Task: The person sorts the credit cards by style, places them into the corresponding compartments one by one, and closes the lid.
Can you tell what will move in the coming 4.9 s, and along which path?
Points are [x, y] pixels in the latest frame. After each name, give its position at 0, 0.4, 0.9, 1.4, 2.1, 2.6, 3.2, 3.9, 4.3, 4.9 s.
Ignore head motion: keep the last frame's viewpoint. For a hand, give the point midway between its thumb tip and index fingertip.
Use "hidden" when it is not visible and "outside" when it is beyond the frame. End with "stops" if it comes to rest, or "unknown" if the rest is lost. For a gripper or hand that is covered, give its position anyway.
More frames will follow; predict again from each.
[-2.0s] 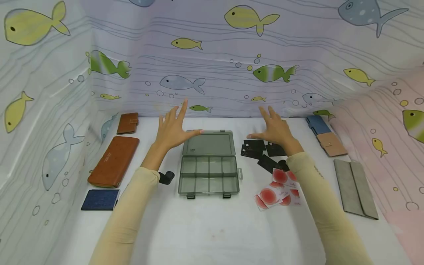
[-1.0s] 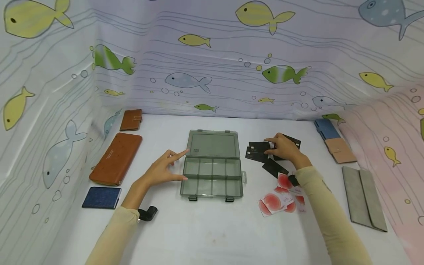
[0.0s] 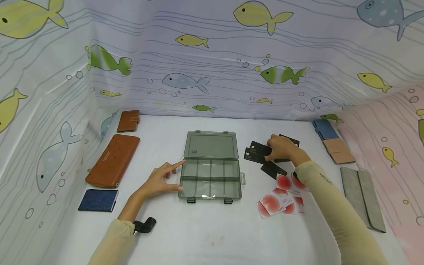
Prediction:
black credit card: [261, 149] [262, 149] [249, 150] [216, 165] [203, 168] [195, 168] [197, 171] stops
right hand: [264, 153] [265, 153] [253, 154] [221, 166] [207, 169] [198, 170] [215, 162] [259, 158] stops

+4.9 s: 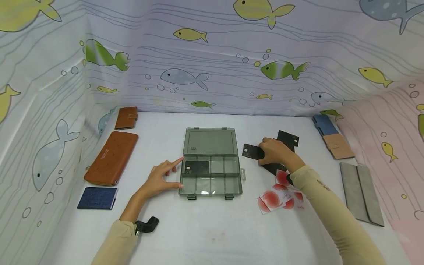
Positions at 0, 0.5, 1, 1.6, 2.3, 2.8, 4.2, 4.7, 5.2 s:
black credit card: [253, 152] [256, 150] [245, 150] [230, 162] [225, 167] stops
black credit card: [274, 168] [274, 168] [274, 168] [274, 168] [274, 168] [274, 168] [267, 161] [262, 155] [240, 156]
right hand: [257, 156] [259, 153] [249, 154] [234, 163] [233, 164] [265, 164] [266, 166] [263, 158] [240, 159]

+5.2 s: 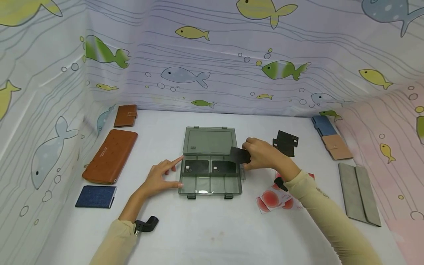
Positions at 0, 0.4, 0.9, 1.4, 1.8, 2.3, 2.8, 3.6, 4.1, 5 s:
black credit card: [241, 156] [221, 161] [208, 163] [196, 165] stops
black credit card: [288, 138] [288, 138] [288, 138] [288, 138] [288, 138] [288, 138] [288, 139] [288, 138] [291, 141] [279, 145]
right hand: [240, 158] [221, 163] [208, 165] [195, 165] [212, 159] [263, 148] [287, 140] [291, 140] [294, 145] [281, 149]

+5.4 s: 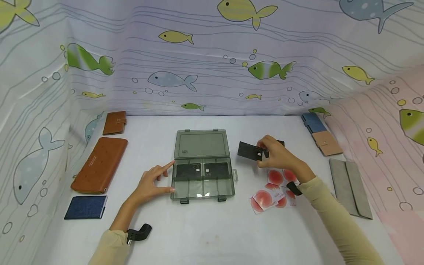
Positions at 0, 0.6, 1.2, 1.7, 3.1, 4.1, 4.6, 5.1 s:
black credit card: [250, 152] [231, 163] [221, 166] [218, 168] stops
black credit card: [273, 144] [273, 144] [273, 144] [273, 144] [274, 144] [273, 147] [253, 152] [230, 158]
right hand: [254, 156] [237, 165] [226, 167] [222, 166] [279, 147] [278, 153] [258, 157] [236, 161]

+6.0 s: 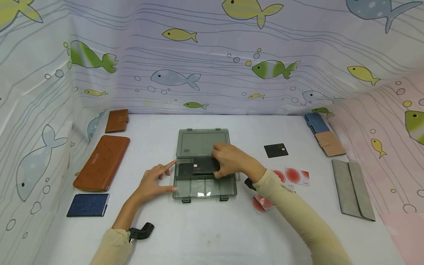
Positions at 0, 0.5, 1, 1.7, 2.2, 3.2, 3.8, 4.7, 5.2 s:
black credit card: [206, 164] [195, 166] [190, 169] stops
right hand: [211, 167] [200, 169] [193, 169] [243, 151] [277, 150] [282, 153] [283, 154] [284, 156] [278, 156]

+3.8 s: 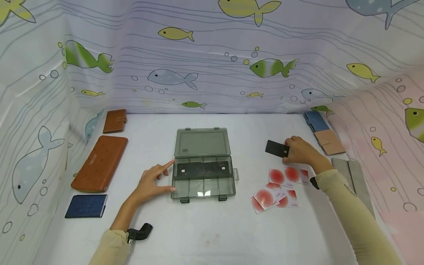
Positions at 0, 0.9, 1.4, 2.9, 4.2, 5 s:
black credit card: [278, 149] [279, 150] [272, 149] [219, 167] stops
right hand: [282, 153] [283, 155] [277, 155] [227, 166] [290, 177] [299, 179]

